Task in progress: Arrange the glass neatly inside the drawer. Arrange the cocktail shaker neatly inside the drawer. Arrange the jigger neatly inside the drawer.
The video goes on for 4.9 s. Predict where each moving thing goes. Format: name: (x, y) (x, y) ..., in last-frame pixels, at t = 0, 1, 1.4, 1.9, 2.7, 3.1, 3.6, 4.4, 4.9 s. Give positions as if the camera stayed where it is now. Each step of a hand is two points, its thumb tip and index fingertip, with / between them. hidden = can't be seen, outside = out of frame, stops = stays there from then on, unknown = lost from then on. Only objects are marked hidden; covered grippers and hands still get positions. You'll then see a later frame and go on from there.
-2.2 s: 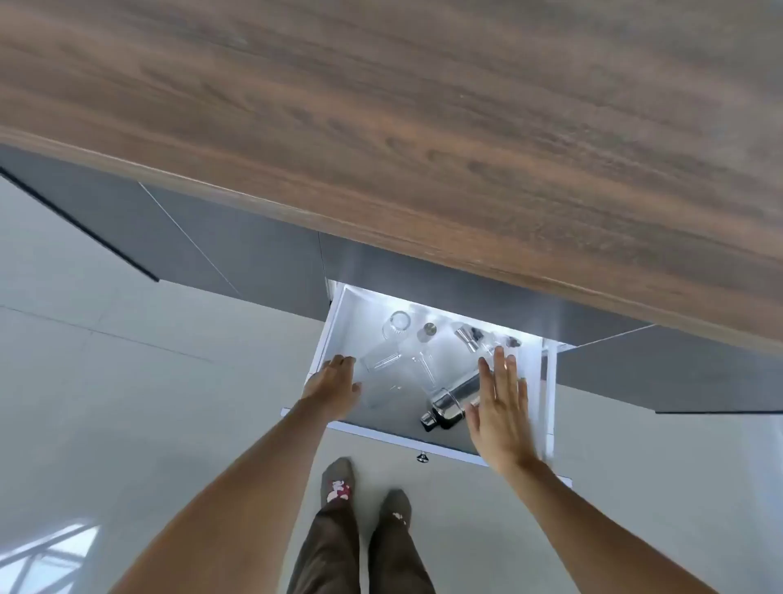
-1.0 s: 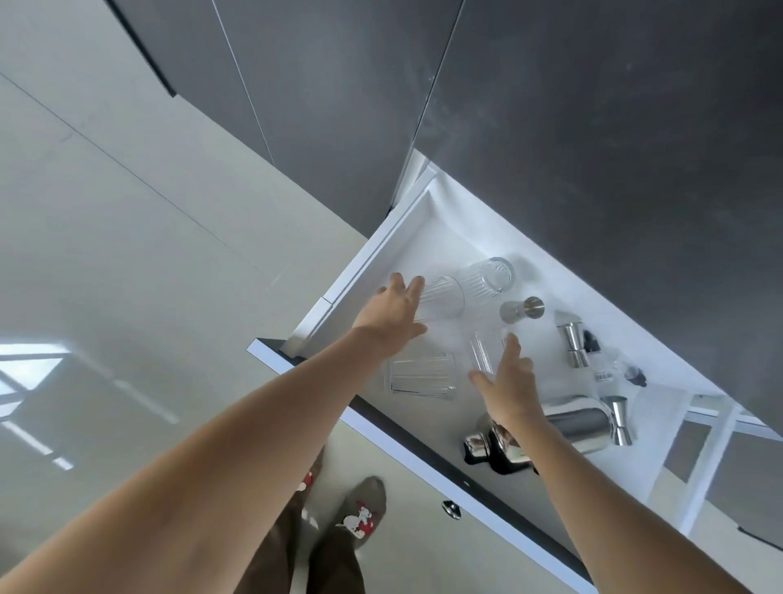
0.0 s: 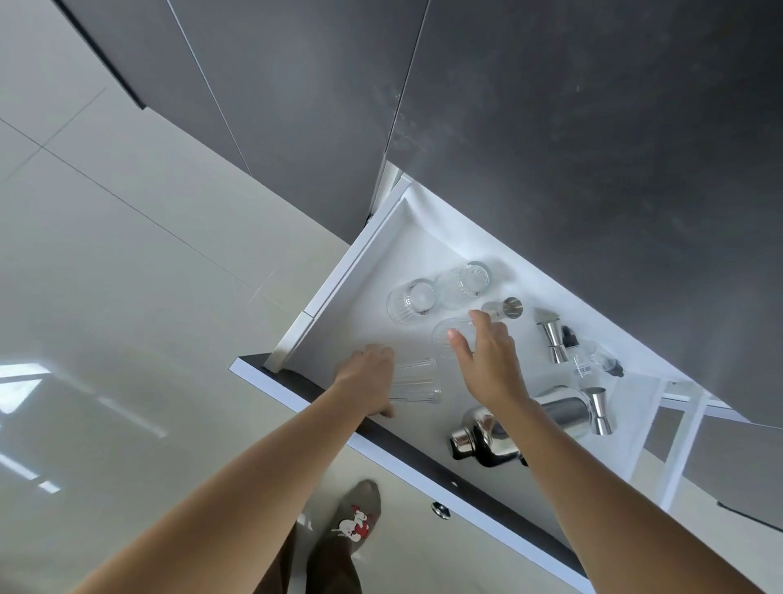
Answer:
clear ribbed glass: (412, 300) (415, 293) (424, 257) (432, 236) (430, 229) stops
clear ribbed glass: (454, 337) (451, 337) (435, 319) (433, 311) (445, 301) stops
clear ribbed glass with sticker: (410, 381) hidden hidden hidden (409, 272) stops
clear ribbed glass: (464, 283) (464, 283) (466, 270) (471, 261) (465, 254) stops
steel cocktail shaker: (526, 426) (526, 426) (526, 426) (526, 426) (512, 371) (469, 391) (396, 402) (402, 336) (402, 336)
steel jigger: (553, 340) (553, 340) (553, 340) (553, 340) (553, 340) (553, 340) (553, 340) (553, 340) (533, 357)
steel jigger: hidden (581, 416) (581, 416) (581, 416) (581, 416) (581, 416) (581, 416) (577, 407) (564, 416)
left hand: (393, 416)/(384, 366) (430, 358)/(439, 300) (420, 319)/(430, 252) (420, 299)/(436, 227) (479, 378)/(500, 350) (451, 377)/(456, 353) (403, 364)/(390, 363) (523, 365)/(537, 344) (525, 354)/(533, 346)
right hand: (453, 331)/(470, 315) (461, 324)/(473, 283) (449, 293)/(470, 262) (452, 277)/(475, 246) (533, 356)/(531, 348) (495, 401)/(495, 370) (432, 419)/(432, 397) (569, 422)/(584, 400) (560, 422)/(569, 427)

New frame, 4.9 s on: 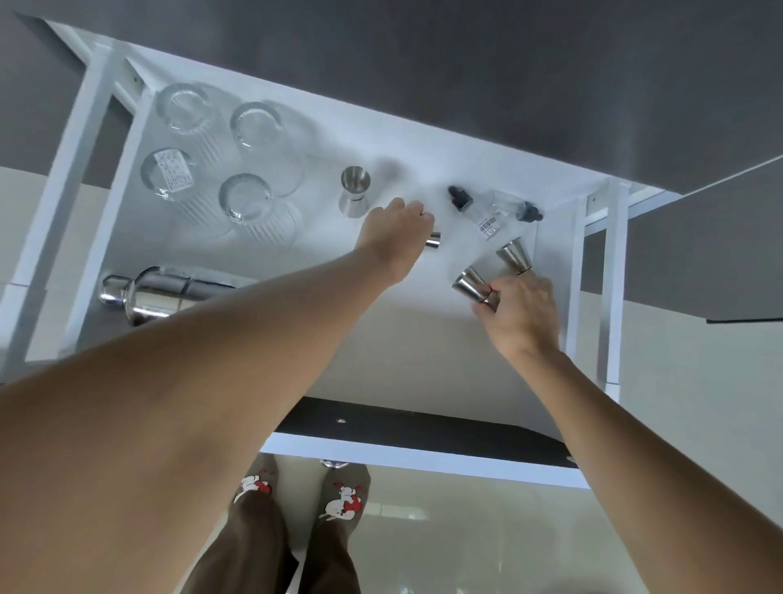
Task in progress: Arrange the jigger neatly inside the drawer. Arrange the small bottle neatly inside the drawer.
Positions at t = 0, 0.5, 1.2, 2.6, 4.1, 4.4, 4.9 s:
steel jigger: (422, 238) (360, 218) (350, 219) stops
steel jigger: (477, 289) (423, 223) (407, 192) stops
steel jigger: (516, 258) (516, 258) (511, 251) hidden (399, 236) stops
small clear bottle with black cap: (476, 212) (476, 212) (476, 212) (476, 212) (479, 226) (484, 236) (491, 229)
small clear bottle with black cap: (515, 207) (515, 207) (515, 207) (522, 212) (517, 246) (511, 242) (511, 242)
left hand: (412, 239)/(418, 226) (355, 230)/(362, 210) (358, 232)/(347, 187) (414, 263)/(424, 214) (469, 247)/(476, 222) (475, 254)/(485, 215) (287, 395)/(258, 334)
right hand: (480, 299)/(495, 301) (422, 231)/(424, 214) (507, 264)/(531, 235) (518, 249)/(517, 215) (501, 254)/(509, 244) (506, 268)/(530, 239) (498, 458)/(529, 442)

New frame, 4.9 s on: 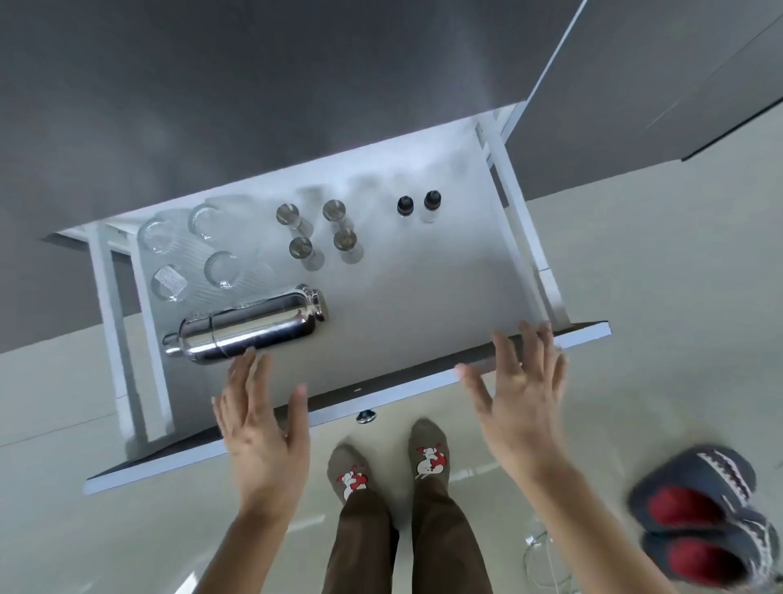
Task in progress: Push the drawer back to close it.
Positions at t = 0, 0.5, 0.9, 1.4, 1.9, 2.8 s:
white drawer with dark front: (336, 291) (338, 277) (330, 240) (320, 222) (314, 197) (312, 184)
left hand: (300, 385)/(269, 358) (266, 413)/(203, 389) (243, 347)/(171, 362) (234, 279)/(147, 311) (219, 257)/(139, 254) (212, 240)/(139, 226)
right hand: (465, 364)/(494, 344) (447, 358)/(501, 316) (425, 303)/(507, 270) (405, 235)/(488, 203) (402, 204)/(463, 150) (368, 226)/(413, 148)

